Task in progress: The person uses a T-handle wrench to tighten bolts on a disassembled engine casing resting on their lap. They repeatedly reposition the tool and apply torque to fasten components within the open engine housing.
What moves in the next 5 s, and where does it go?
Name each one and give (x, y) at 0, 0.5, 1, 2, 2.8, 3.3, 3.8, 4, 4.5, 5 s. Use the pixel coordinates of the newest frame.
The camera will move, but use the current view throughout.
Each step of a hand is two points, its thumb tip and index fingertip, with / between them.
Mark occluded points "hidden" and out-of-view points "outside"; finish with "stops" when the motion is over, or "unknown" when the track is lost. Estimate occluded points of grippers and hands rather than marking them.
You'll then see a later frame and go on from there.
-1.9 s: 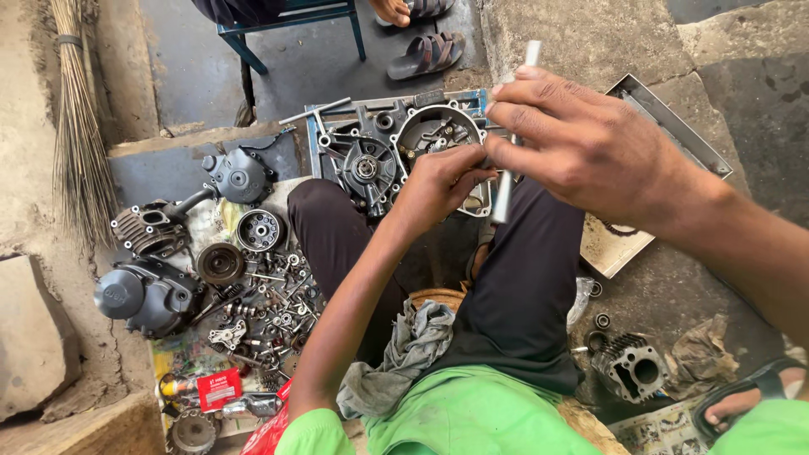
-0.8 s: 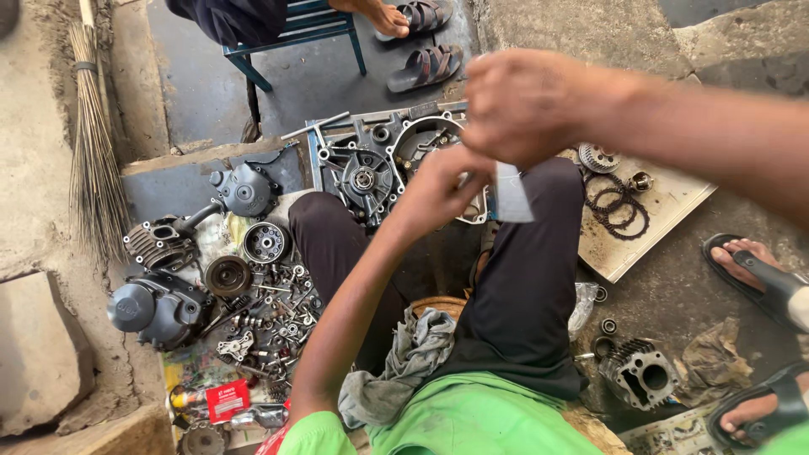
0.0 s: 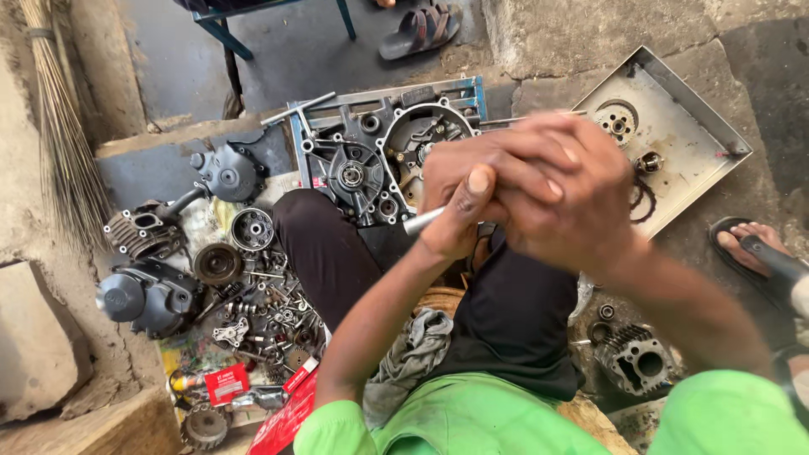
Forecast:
large steel T-handle wrench: (490, 200) (483, 197) (516, 162) (536, 140) (542, 125) (545, 107) (521, 138) (499, 132) (520, 119) (516, 115)
left hand: (478, 175)/(544, 191) (493, 162)/(540, 216) (505, 184)/(510, 165) (505, 164)/(510, 149) (520, 148)/(527, 128) (532, 144)/(528, 128) (490, 153)/(497, 144) (498, 163)/(503, 139) (521, 92)/(558, 91) (537, 80)/(573, 102)
right hand: (481, 179)/(499, 162) (461, 189)/(502, 173) (547, 172)/(534, 159) (565, 166)/(556, 164) (562, 147)/(488, 122) (573, 98)/(541, 74) (486, 77)/(523, 85) (491, 154)/(506, 109) (497, 109)/(529, 100) (492, 105)/(534, 117)

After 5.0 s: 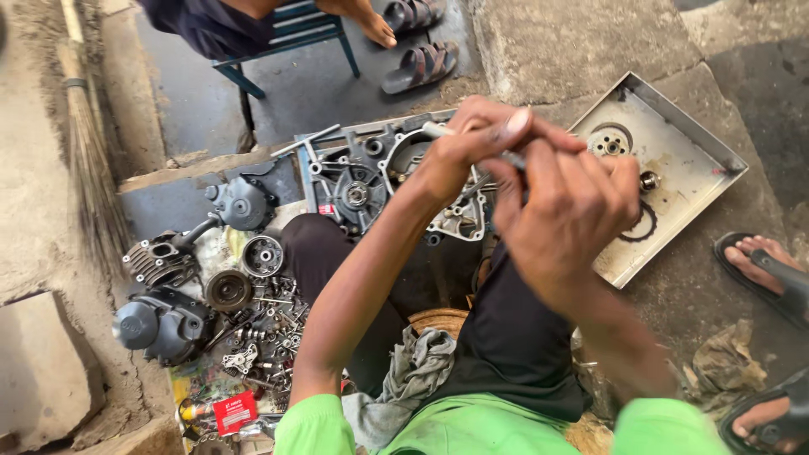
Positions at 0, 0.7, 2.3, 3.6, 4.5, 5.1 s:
large steel T-handle wrench: (506, 157) (405, 113) (390, 97) (365, 113) (420, 199) (395, 232)
left hand: (522, 123)/(564, 142) (415, 147)/(409, 137) (408, 126)/(408, 115) (353, 92)/(405, 91) (417, 227)/(422, 207) (422, 236)/(424, 228)
right hand: (480, 149)/(525, 158) (418, 108)/(415, 103) (423, 77)/(404, 49) (370, 101)/(381, 87) (431, 220)/(411, 212) (460, 239)/(467, 240)

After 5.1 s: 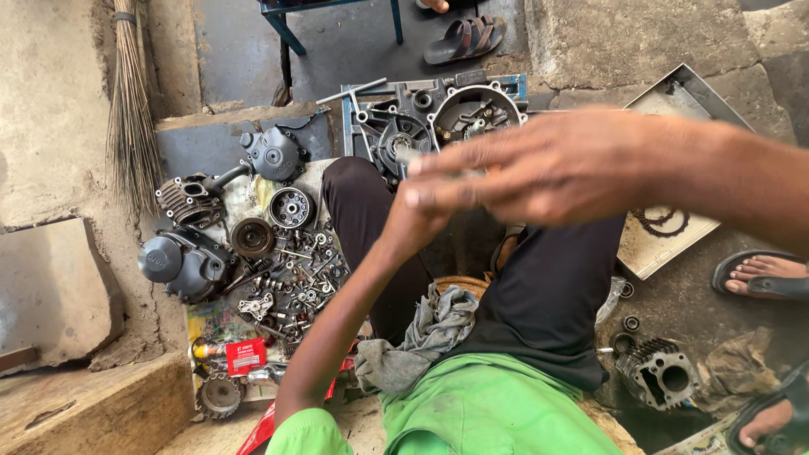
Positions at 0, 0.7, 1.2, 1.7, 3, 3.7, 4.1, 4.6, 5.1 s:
large steel T-handle wrench: (440, 179) (459, 183) (470, 148) (478, 159) (454, 141) (469, 156) (469, 152) (478, 199) (428, 156)
left hand: (459, 193)/(463, 185) (473, 204)/(480, 173) (467, 179)/(474, 167) (469, 182)/(472, 176) (504, 206)/(441, 90) (507, 151)/(517, 102) (516, 182)/(507, 99) (454, 192)/(465, 169) (447, 169)/(452, 158)
right hand: (510, 182)/(516, 185) (511, 111)/(432, 169) (498, 125)/(492, 96) (515, 152)/(467, 124) (462, 182)/(466, 139) (453, 169)/(455, 137) (446, 173)/(433, 136) (497, 273)/(509, 190) (757, 159)/outside

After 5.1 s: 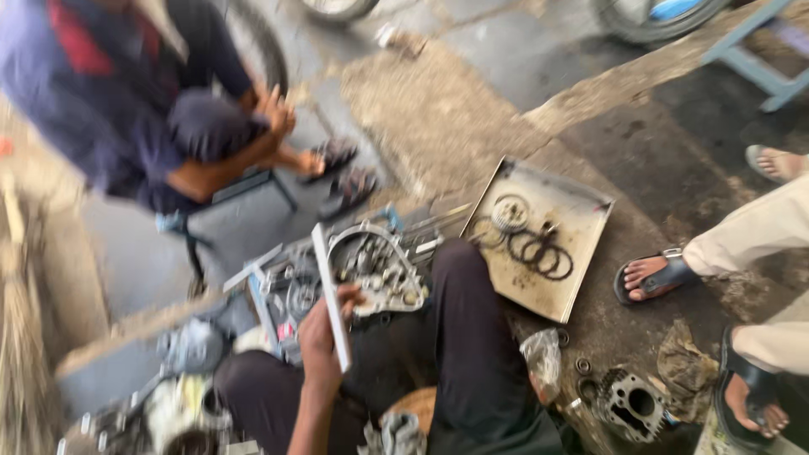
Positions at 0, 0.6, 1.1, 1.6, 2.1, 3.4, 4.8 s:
large steel T-handle wrench: (331, 298) (269, 270) (271, 283) (270, 288) (310, 291) (239, 333) (263, 288)
left hand: (352, 303)/(353, 292) (287, 289)/(285, 278) (288, 299)/(292, 292) (292, 302)/(297, 290) (325, 310)/(318, 295) (239, 338)/(265, 273) (291, 308)/(288, 281)
right hand: (554, 210)/(576, 168) (523, 202)/(519, 167) (308, 280)/(287, 266) (297, 316)/(247, 312) (309, 306)/(329, 285) (255, 333)/(251, 328) (510, 214)/(537, 161)

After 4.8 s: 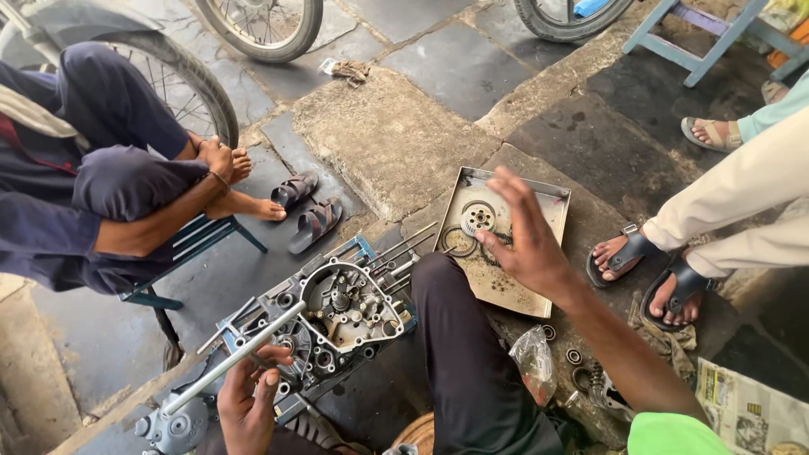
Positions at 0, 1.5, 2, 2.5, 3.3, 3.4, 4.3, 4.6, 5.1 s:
large steel T-handle wrench: (240, 355) (230, 345) (239, 343) (190, 380) (261, 365) (259, 362) (242, 388) (248, 377) (238, 315)
left hand: (272, 371)/(266, 342) (252, 359)/(241, 334) (282, 364)/(275, 336) (259, 387)/(270, 374) (287, 371)/(283, 359) (284, 368)/(283, 355) (228, 317)/(256, 288) (230, 405)/(276, 338) (284, 340)/(276, 328)
right hand: (476, 235)/(491, 182) (583, 171)/(582, 199) (382, 261)/(355, 235) (270, 275)/(188, 396) (268, 390)/(254, 368) (264, 388)/(254, 365) (235, 380)/(232, 373) (241, 366)/(235, 354) (223, 330)/(215, 331)

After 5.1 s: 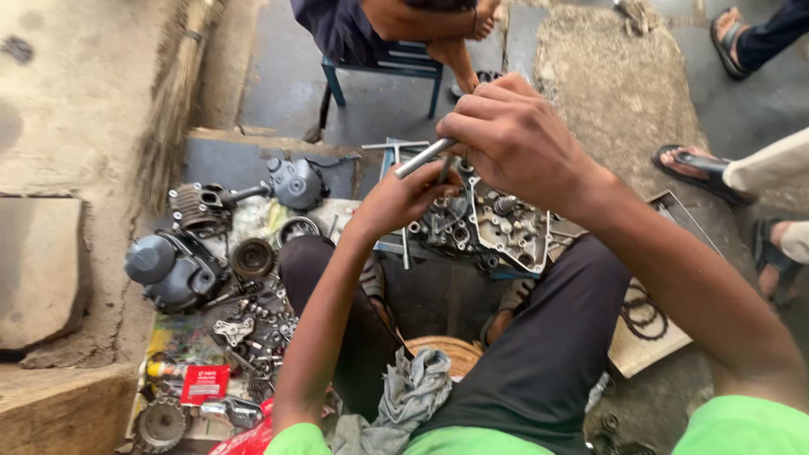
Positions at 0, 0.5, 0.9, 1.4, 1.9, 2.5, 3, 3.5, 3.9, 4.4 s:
large steel T-handle wrench: (455, 142) (446, 113) (414, 124) (409, 133) (413, 161) (428, 144) (436, 129) (436, 69) (439, 77) (425, 82)
left hand: (452, 192)/(454, 178) (428, 165)/(429, 153) (427, 164)/(425, 157) (425, 170)/(422, 164) (442, 202)/(422, 156) (425, 137)/(458, 124) (422, 155)/(451, 95) (434, 128)/(433, 121) (434, 134)/(426, 129) (464, 98)/(435, 21)
right hand: (455, 141)/(450, 136) (449, 120)/(434, 111) (412, 124)/(385, 117) (406, 156)/(409, 133) (391, 187)/(418, 156) (414, 135)/(424, 125) (411, 122)/(431, 121) (432, 59)/(440, 51) (446, 87)/(409, 62) (414, 101)/(418, 80)

